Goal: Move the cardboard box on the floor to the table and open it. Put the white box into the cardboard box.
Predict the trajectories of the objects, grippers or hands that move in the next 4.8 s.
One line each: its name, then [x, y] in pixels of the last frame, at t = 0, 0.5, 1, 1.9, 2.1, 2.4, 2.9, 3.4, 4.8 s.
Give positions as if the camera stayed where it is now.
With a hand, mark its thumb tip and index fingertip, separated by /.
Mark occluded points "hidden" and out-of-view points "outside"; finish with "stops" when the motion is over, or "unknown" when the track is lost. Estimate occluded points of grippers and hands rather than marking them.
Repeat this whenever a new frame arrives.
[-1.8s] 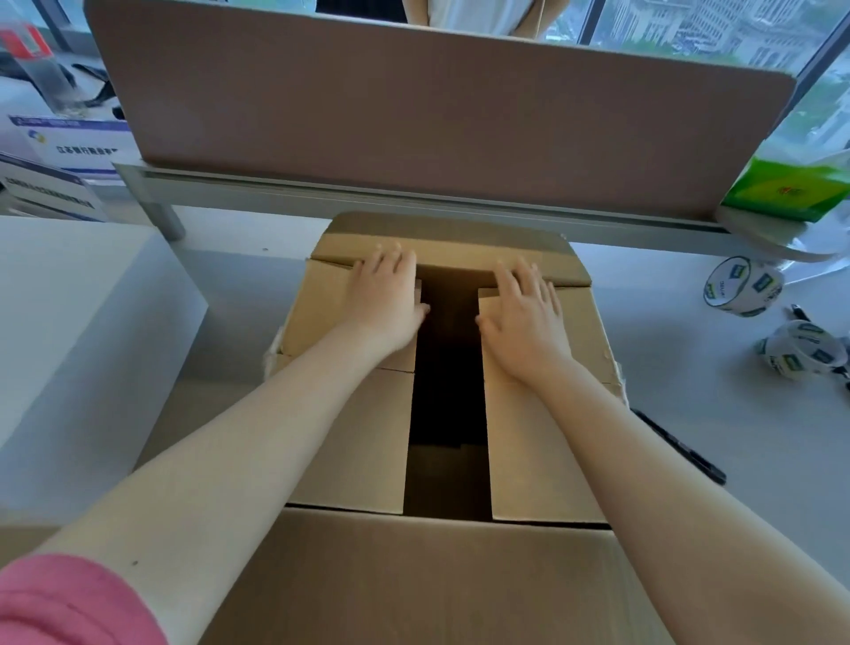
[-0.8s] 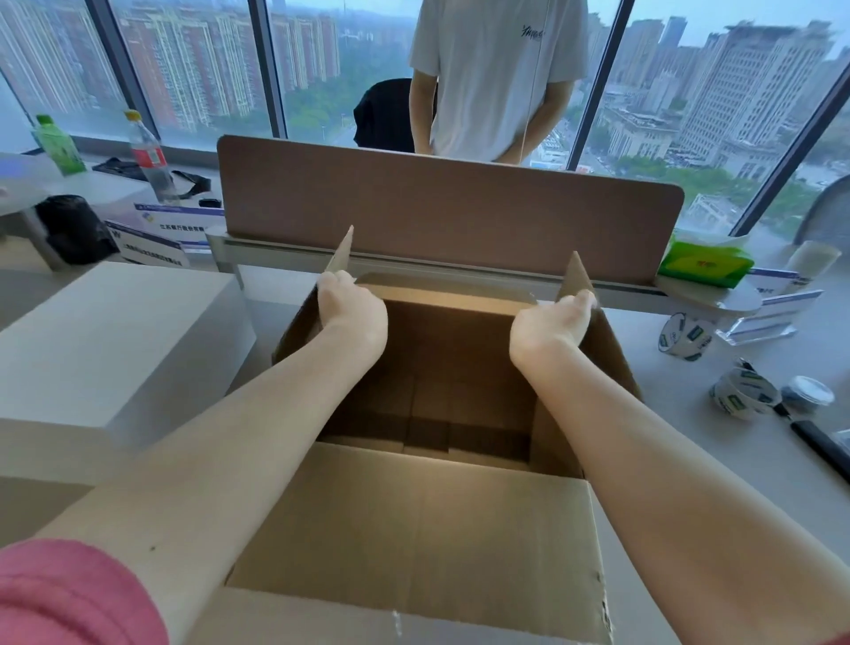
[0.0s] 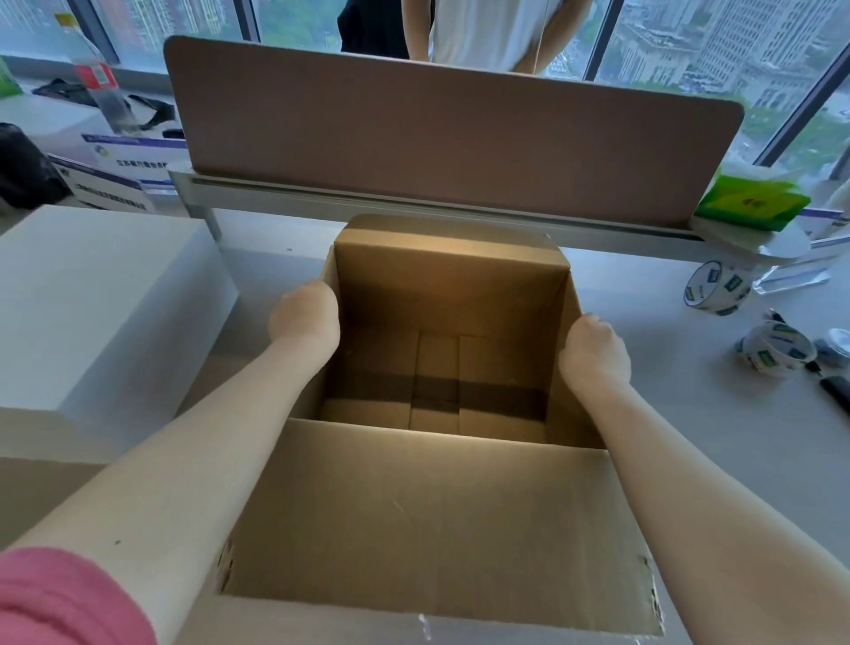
brown cardboard box: [445, 372] [433, 359] [470, 324] stops
white box: [100, 326] [100, 326] [100, 326] [68, 317] [68, 318] [64, 321] [5, 321] outside [469, 312]
left hand: [311, 309]/[309, 302] [309, 319]/[285, 297] [45, 403]/outside outside outside outside outside outside [299, 297]/[302, 338]
right hand: [581, 340]/[584, 330] [480, 318]/[485, 296] [235, 327]/[241, 305] [164, 259]/[195, 254] [153, 273]/[174, 281] [153, 279]/[177, 288] [121, 266]/[140, 280] [35, 156]/[68, 201] [636, 337]/[620, 356]

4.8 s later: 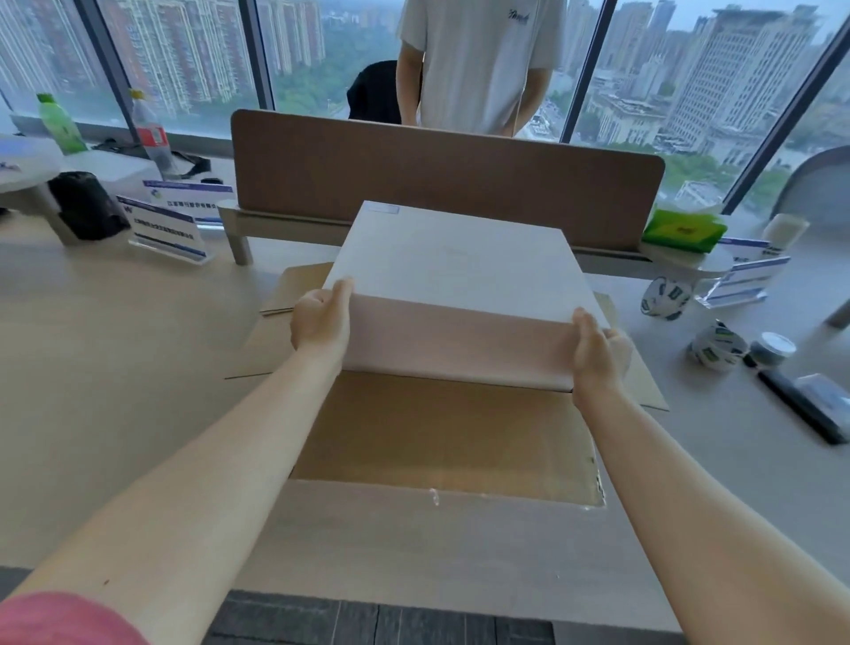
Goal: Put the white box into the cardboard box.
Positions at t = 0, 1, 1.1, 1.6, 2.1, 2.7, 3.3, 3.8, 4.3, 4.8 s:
brown cardboard box: [452, 406] [452, 406] [452, 406] [426, 385] [455, 378] [454, 372] [447, 370] [461, 383] [446, 352] [446, 353]
white box: [462, 290] [445, 330] [442, 332] [462, 337] stops
left hand: [346, 279]/[348, 305] [356, 347]/[358, 349] [348, 342]/[339, 324] [294, 353]/[265, 351] [431, 369]/[417, 367] [445, 388]/[432, 363] [456, 485]/[445, 377] [445, 408]/[404, 376] [429, 351]/[419, 311] [429, 319]/[411, 332]
right hand: [578, 307]/[571, 326] [517, 367]/[518, 355] [503, 365]/[502, 356] [470, 368]/[469, 368] [560, 407]/[594, 405] [567, 409]/[600, 370] [558, 416]/[585, 414] [641, 392]/[613, 405] [554, 356]/[542, 329] [532, 329]/[537, 352]

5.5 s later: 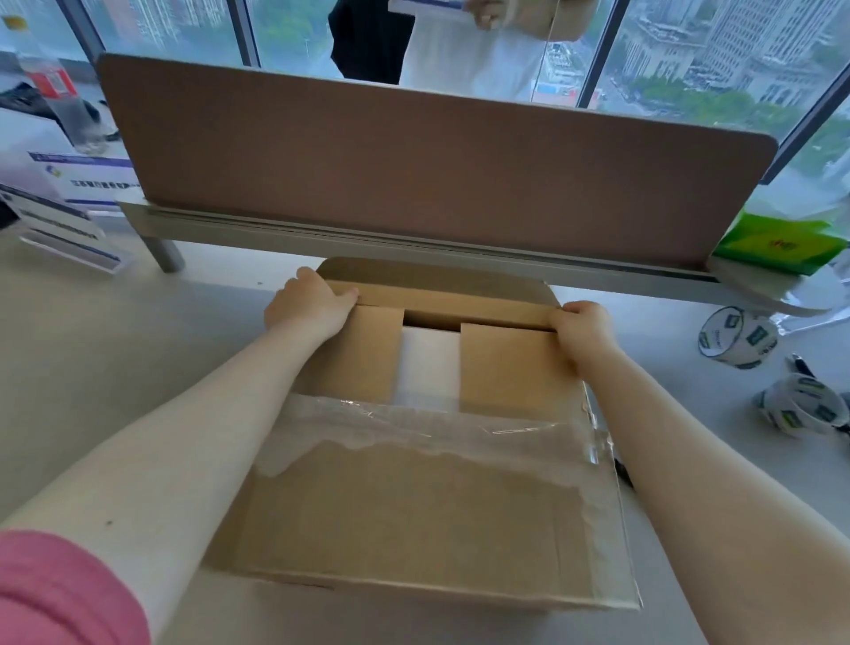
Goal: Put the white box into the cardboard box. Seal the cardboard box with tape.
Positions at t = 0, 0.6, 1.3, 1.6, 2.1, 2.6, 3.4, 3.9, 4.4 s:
brown cardboard box: [425, 426] [430, 410] [438, 415] [434, 416] [363, 407] stops
roll of clear packing tape: [737, 338] [737, 338] [737, 338] [737, 338] [737, 338] [737, 338] [743, 353] [760, 352] [784, 339]
left hand: [352, 285]/[307, 279] [301, 219]/[289, 248] [315, 367]/[337, 365] [368, 366]/[380, 364] [631, 335]/[639, 345] [710, 319]/[730, 322] [760, 297]/[759, 315] [780, 292]/[794, 305] [832, 263]/[804, 284]
right hand: [556, 323]/[564, 325] [586, 259]/[597, 270] [549, 406]/[542, 394] [562, 403]/[551, 394] [774, 365]/[751, 362] [785, 339]/[777, 341] [765, 326]/[770, 336] [777, 327]/[770, 327] [809, 310]/[810, 313]

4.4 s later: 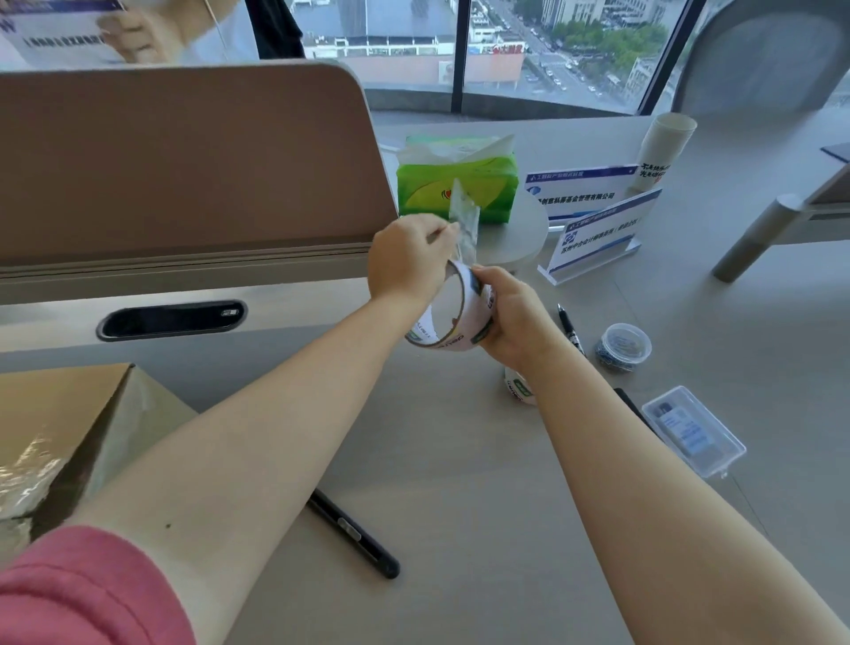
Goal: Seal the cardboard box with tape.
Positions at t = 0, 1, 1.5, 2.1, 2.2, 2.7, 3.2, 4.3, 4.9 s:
roll of clear packing tape: [452, 309] outside outside outside outside outside outside outside outside
left hand: [452, 212]/[448, 240] outside outside outside outside outside outside outside outside
right hand: [467, 269]/[455, 274] outside outside outside outside outside outside outside outside

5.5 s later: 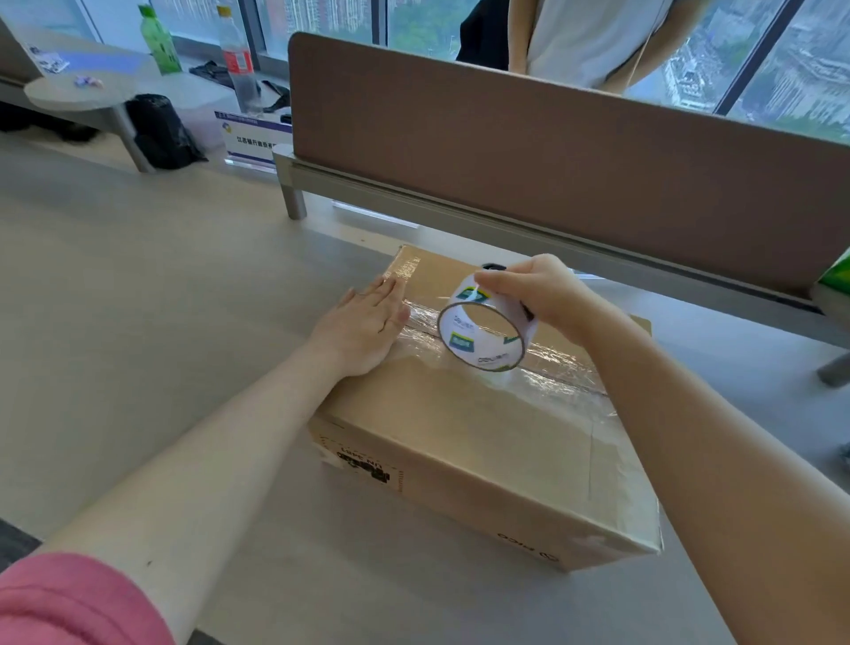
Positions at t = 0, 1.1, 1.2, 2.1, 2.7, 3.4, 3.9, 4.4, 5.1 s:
roll of clear packing tape: [485, 326] [575, 360] [573, 360] [624, 371] [703, 422] [744, 465] [691, 465] [707, 457] [701, 461]
left hand: [402, 306]/[400, 276] [449, 320]/[439, 283] [476, 323]/[466, 288] [554, 336]/[543, 301] [557, 348]/[543, 303] [606, 363]/[571, 316] [631, 371]/[591, 322] [648, 368]/[600, 347] [682, 439]/[669, 456]
right hand: [471, 277]/[497, 305] [561, 309]/[588, 338] [572, 314]/[579, 350] [633, 333]/[627, 355] [671, 362]/[707, 383] [690, 412]/[746, 428] [663, 421]/[684, 446] [682, 421]/[724, 434] [688, 434]/[712, 436]

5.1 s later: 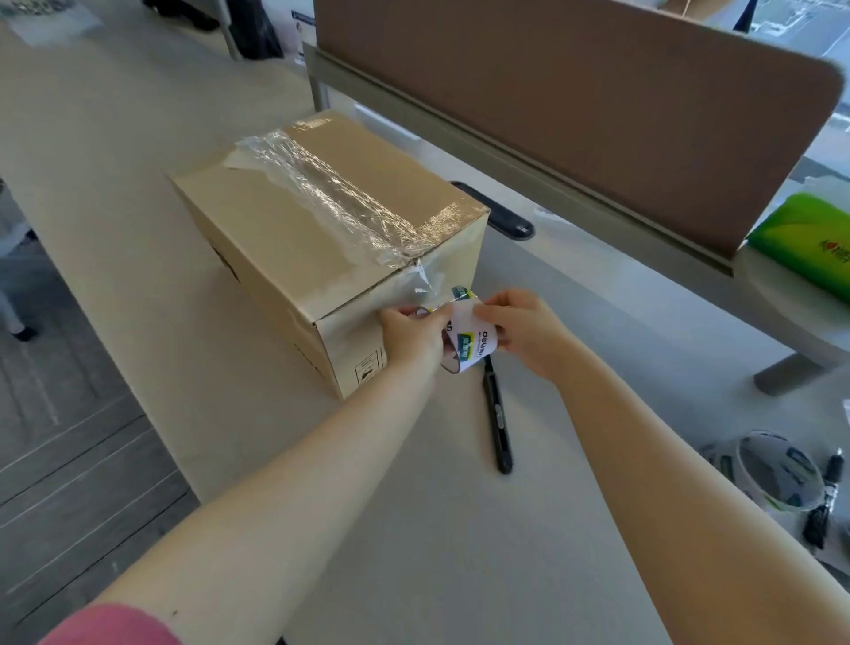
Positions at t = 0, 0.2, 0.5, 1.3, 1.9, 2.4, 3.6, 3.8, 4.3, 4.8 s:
roll of clear packing tape: [465, 332] [462, 331] [460, 330] [468, 350] [471, 349] [471, 349] [506, 372] [573, 354] [691, 365] [716, 358]
black pen-style craft knife: [498, 415] [498, 415] [498, 417] [500, 290] [482, 296] [485, 282] [510, 438] stops
left hand: [453, 305]/[428, 311] [449, 310]/[422, 295] [446, 315]/[436, 296] [445, 324]/[442, 314] [449, 329]/[448, 320] [451, 327]/[453, 315] [514, 331]/[518, 300] [587, 310]/[573, 292] [702, 345]/[686, 356] [727, 334]/[711, 344]
right hand: [472, 312]/[481, 313] [505, 325]/[510, 341] [490, 411]/[507, 412] [492, 289]/[478, 286] [474, 284]/[463, 284] [477, 267]/[482, 277] [523, 318]/[531, 327] [606, 315]/[616, 325] [764, 311]/[756, 320] [803, 300]/[801, 305]

